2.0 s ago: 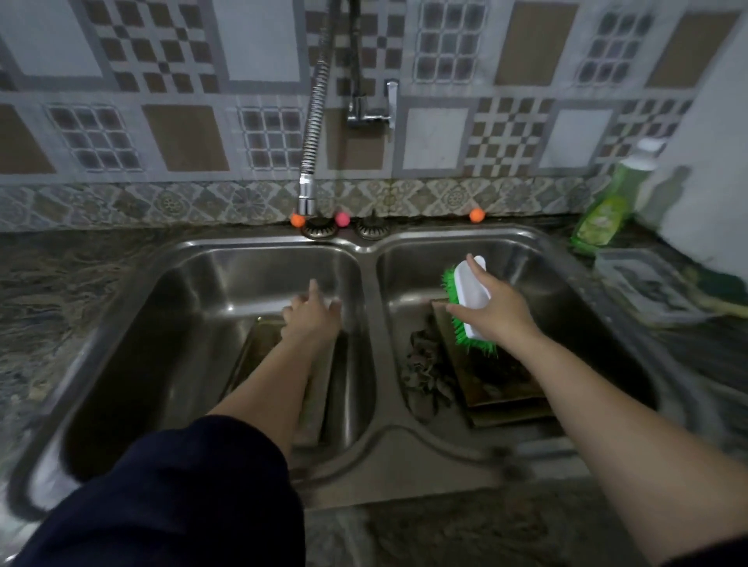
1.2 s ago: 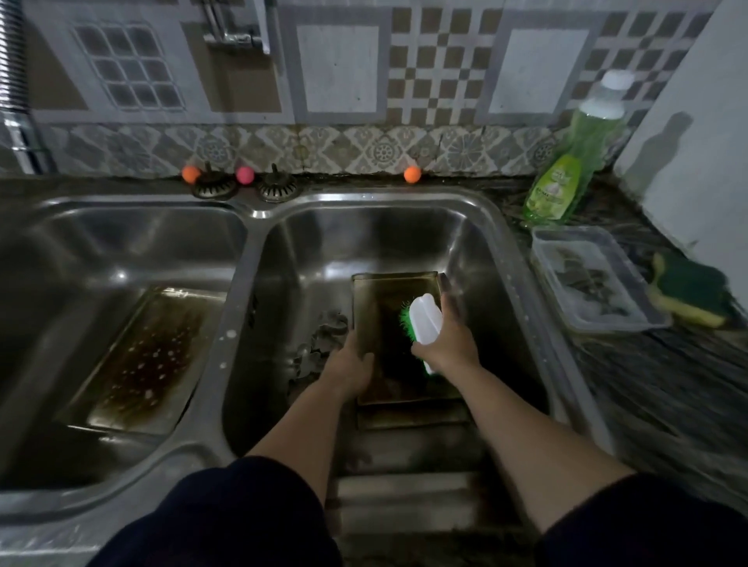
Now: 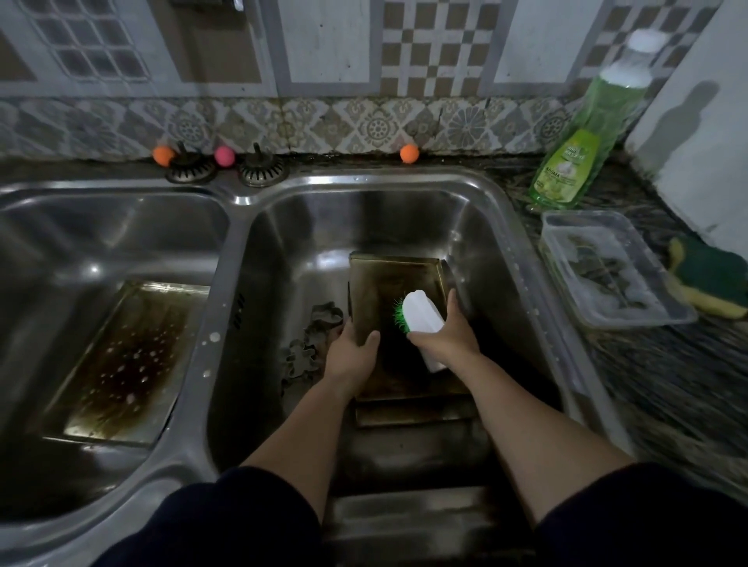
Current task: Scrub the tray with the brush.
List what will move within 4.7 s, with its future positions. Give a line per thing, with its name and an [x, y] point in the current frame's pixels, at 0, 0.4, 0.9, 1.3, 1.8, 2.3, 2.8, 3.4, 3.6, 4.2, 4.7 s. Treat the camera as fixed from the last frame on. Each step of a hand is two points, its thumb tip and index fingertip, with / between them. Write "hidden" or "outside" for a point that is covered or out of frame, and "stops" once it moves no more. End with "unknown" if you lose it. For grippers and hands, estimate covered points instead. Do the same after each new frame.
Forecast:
white scrub brush with green bristles: [422, 324] [426, 322] [424, 322] [421, 320] [417, 301] [548, 224] [599, 252] [419, 222] [354, 264] [357, 265] [388, 241]
stained rectangular metal tray: [403, 327] [405, 325] [402, 329] [399, 329] [385, 305] [395, 281] [410, 290] [408, 289] [342, 254] [343, 248] [318, 237]
left hand: [375, 329]/[361, 314] [374, 331]/[357, 309] [368, 331]/[350, 304] [370, 338]/[345, 289] [350, 307]/[328, 268] [338, 280]/[308, 239] [351, 297]/[316, 255] [349, 276]/[322, 229] [297, 257]/[269, 217] [291, 252]/[266, 206] [271, 237]/[243, 182]
right hand: [409, 337]/[456, 286] [415, 337]/[457, 287] [413, 339]/[449, 288] [410, 334]/[444, 285] [397, 316]/[433, 252] [532, 237]/[567, 156] [589, 258]/[608, 205] [407, 225]/[425, 163] [347, 288]/[350, 214] [346, 286]/[359, 208] [373, 238]/[408, 175]

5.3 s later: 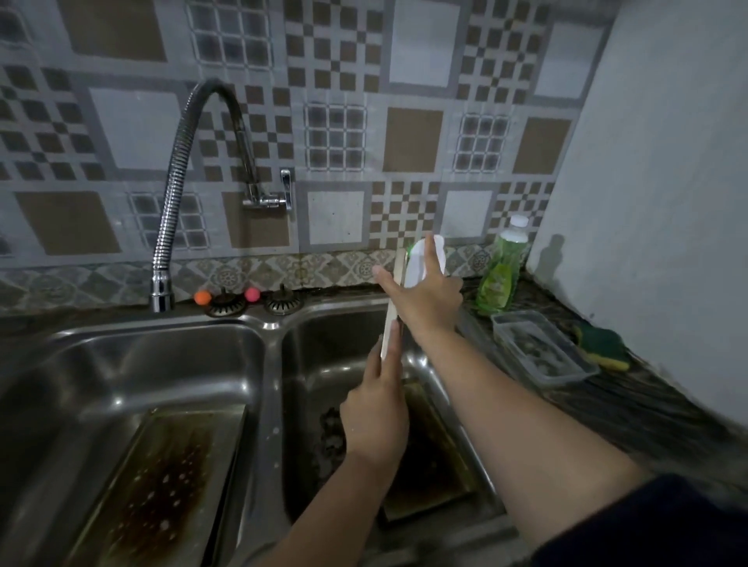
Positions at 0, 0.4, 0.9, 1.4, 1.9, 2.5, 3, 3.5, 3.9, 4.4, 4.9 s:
white scrub brush with green bristles: [422, 264] [451, 253] [475, 285] [454, 287] [383, 281] [383, 329] [440, 303] [495, 324] [433, 351] [280, 359] [251, 387]
stained rectangular metal tray: [394, 304] [407, 340] [419, 373] [390, 359] [407, 344] [348, 337] [381, 365] [426, 363] [327, 413] [150, 441] [162, 485]
left hand: [391, 382]/[389, 323] [374, 335]/[355, 306] [386, 361]/[359, 327] [359, 350]/[332, 320] [374, 329]/[359, 294] [318, 325]/[294, 292] [358, 355]/[336, 304] [434, 443]/[440, 364] [259, 419]/[234, 371] [82, 454]/[45, 411] [121, 504]/[83, 463]
right hand: [377, 262]/[432, 230] [427, 266]/[467, 223] [453, 295]/[475, 262] [442, 289]/[463, 249] [376, 275]/[388, 235] [371, 333]/[390, 283] [425, 284]/[454, 254] [472, 308]/[525, 272] [419, 327]/[451, 286] [249, 355]/[300, 300] [235, 399]/[266, 338]

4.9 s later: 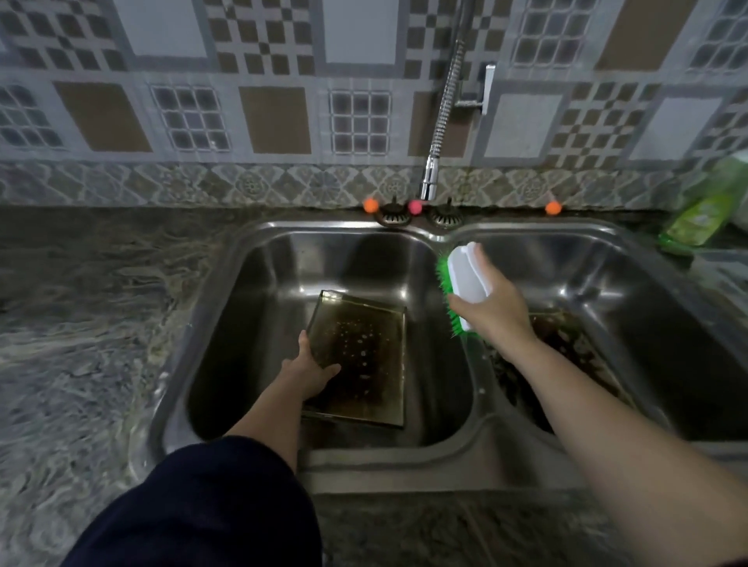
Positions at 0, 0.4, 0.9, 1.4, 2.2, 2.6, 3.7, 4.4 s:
white scrub brush with green bristles: [462, 286] [456, 285] [504, 294] [613, 313] [601, 334] [711, 272] [626, 249] [607, 209]
stained rectangular metal tray: [563, 360] [563, 360] [563, 360] [563, 360] [576, 356] [583, 337] [621, 268] [626, 231]
left hand: [337, 366]/[299, 331] [336, 374]/[300, 341] [406, 317]/[381, 281] [561, 342]/[540, 320] [550, 362]/[522, 326] [555, 328]/[538, 302] [574, 277]/[558, 245] [576, 246]/[570, 209]
right hand: [449, 295]/[476, 243] [445, 295]/[471, 242] [496, 302]/[523, 246] [603, 324]/[625, 273] [601, 343]/[607, 300] [708, 274]/[709, 231] [618, 264]/[636, 213] [601, 218]/[629, 164]

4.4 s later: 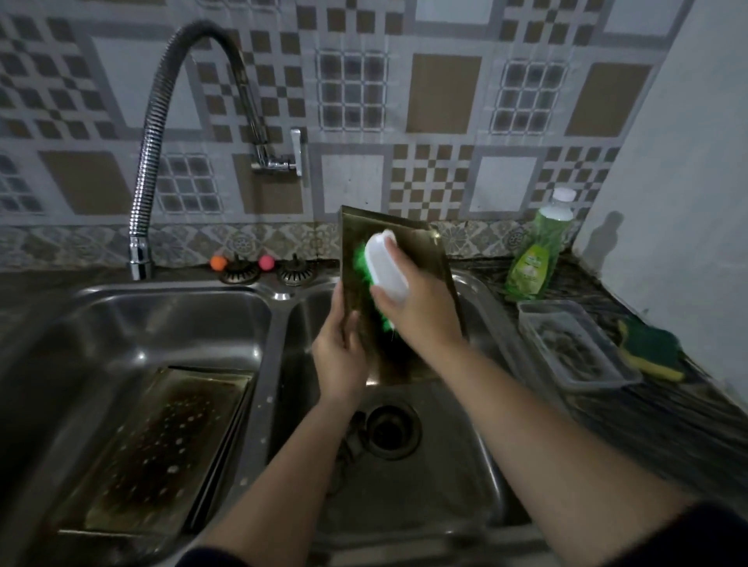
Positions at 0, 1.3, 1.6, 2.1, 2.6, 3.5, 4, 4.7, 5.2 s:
white scrub brush with green bristles: [381, 274] [481, 251] [497, 243] [514, 255] [494, 240] [409, 267] [323, 334] [290, 373] [229, 343]
stained rectangular metal tray: [395, 297] [449, 268] [441, 310] [435, 333] [413, 314] [425, 327] [281, 340] [225, 359] [159, 396]
left hand: [351, 313]/[339, 276] [433, 347]/[438, 303] [414, 321]/[390, 286] [393, 338]/[369, 304] [372, 315]/[344, 275] [381, 318]/[367, 274] [217, 342]/[187, 289] [120, 389]/[159, 354] [96, 391]/[83, 358]
right hand: [375, 283]/[396, 229] [434, 247]/[502, 220] [463, 252]/[517, 210] [484, 259]/[525, 222] [477, 248]/[516, 193] [395, 277]/[426, 210] [302, 338]/[343, 265] [250, 328]/[333, 286] [182, 321]/[256, 282]

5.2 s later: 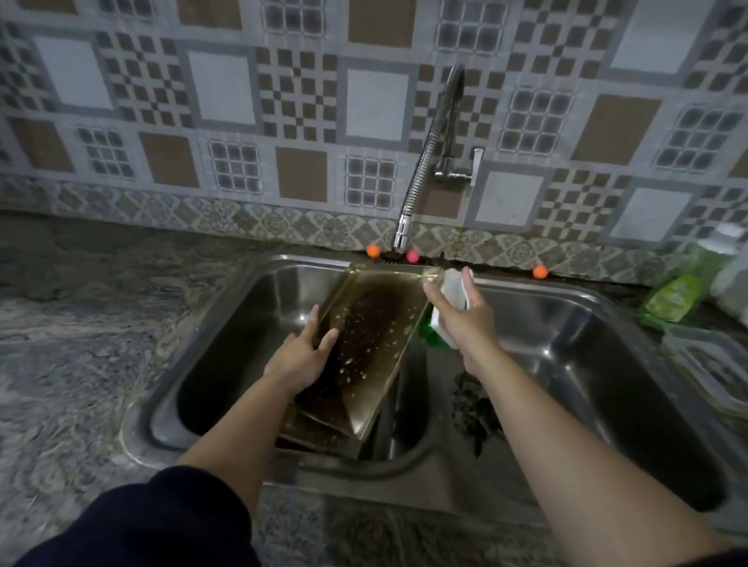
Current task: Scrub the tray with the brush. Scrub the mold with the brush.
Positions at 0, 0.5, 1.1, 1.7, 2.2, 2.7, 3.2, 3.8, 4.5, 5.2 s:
white scrub brush with green bristles: [445, 307] [436, 308] [449, 333] [570, 385] [567, 374] [562, 371] [716, 330] [683, 343] [631, 334] [596, 319]
stained rectangular metal tray: [366, 343] [340, 394] [337, 397] [331, 395] stops
small metal cookie mold: hidden hidden hidden hidden [479, 382] [469, 385] [572, 338] [608, 350] [560, 333] [541, 325]
left hand: [335, 327]/[316, 303] [321, 391]/[287, 358] [325, 397]/[292, 360] [485, 376]/[484, 351] [489, 390]/[472, 378] [467, 376]/[458, 375] [586, 346]/[566, 333] [611, 336]/[615, 360] [577, 336]/[565, 318] [558, 334]/[544, 307]
right hand: [426, 283]/[465, 264] [423, 316]/[450, 269] [438, 340]/[460, 291] [563, 385]/[589, 338] [563, 384]/[566, 337] [561, 379]/[559, 338] [706, 332]/[712, 296] [680, 350]/[683, 309] [630, 350]/[625, 307] [598, 330]/[596, 288]

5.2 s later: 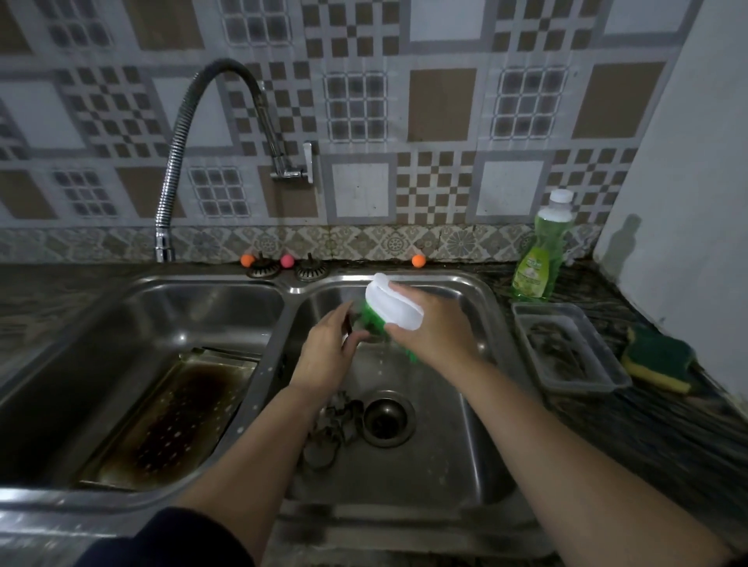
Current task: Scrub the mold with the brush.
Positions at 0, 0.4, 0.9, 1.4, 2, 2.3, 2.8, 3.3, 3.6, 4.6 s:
white scrub brush with green bristles: [392, 310] [345, 313] [253, 326] [268, 347] [328, 348] [371, 349] [404, 367] [456, 336] [562, 318] [460, 310]
small metal cookie mold: [355, 321] [318, 307] [237, 311] [201, 389] [201, 399] stops
small metal cookie mold: hidden hidden hidden hidden hidden hidden [347, 406] [395, 365] [432, 324] [434, 338]
left hand: [366, 330]/[357, 303] [322, 309]/[343, 319] [234, 316]/[257, 318] [202, 399]/[205, 382] [276, 327]/[276, 311] [349, 384]/[353, 364] [359, 432]/[360, 412] [406, 383]/[394, 351] [444, 343]/[423, 300] [447, 364]/[437, 320]
right hand: [391, 322]/[392, 277] [338, 315]/[348, 273] [245, 338]/[249, 293] [259, 358]/[273, 317] [320, 362]/[335, 318] [365, 366]/[379, 319] [402, 383]/[406, 337] [452, 349]/[460, 305] [552, 322]/[562, 287] [453, 315]/[467, 279]

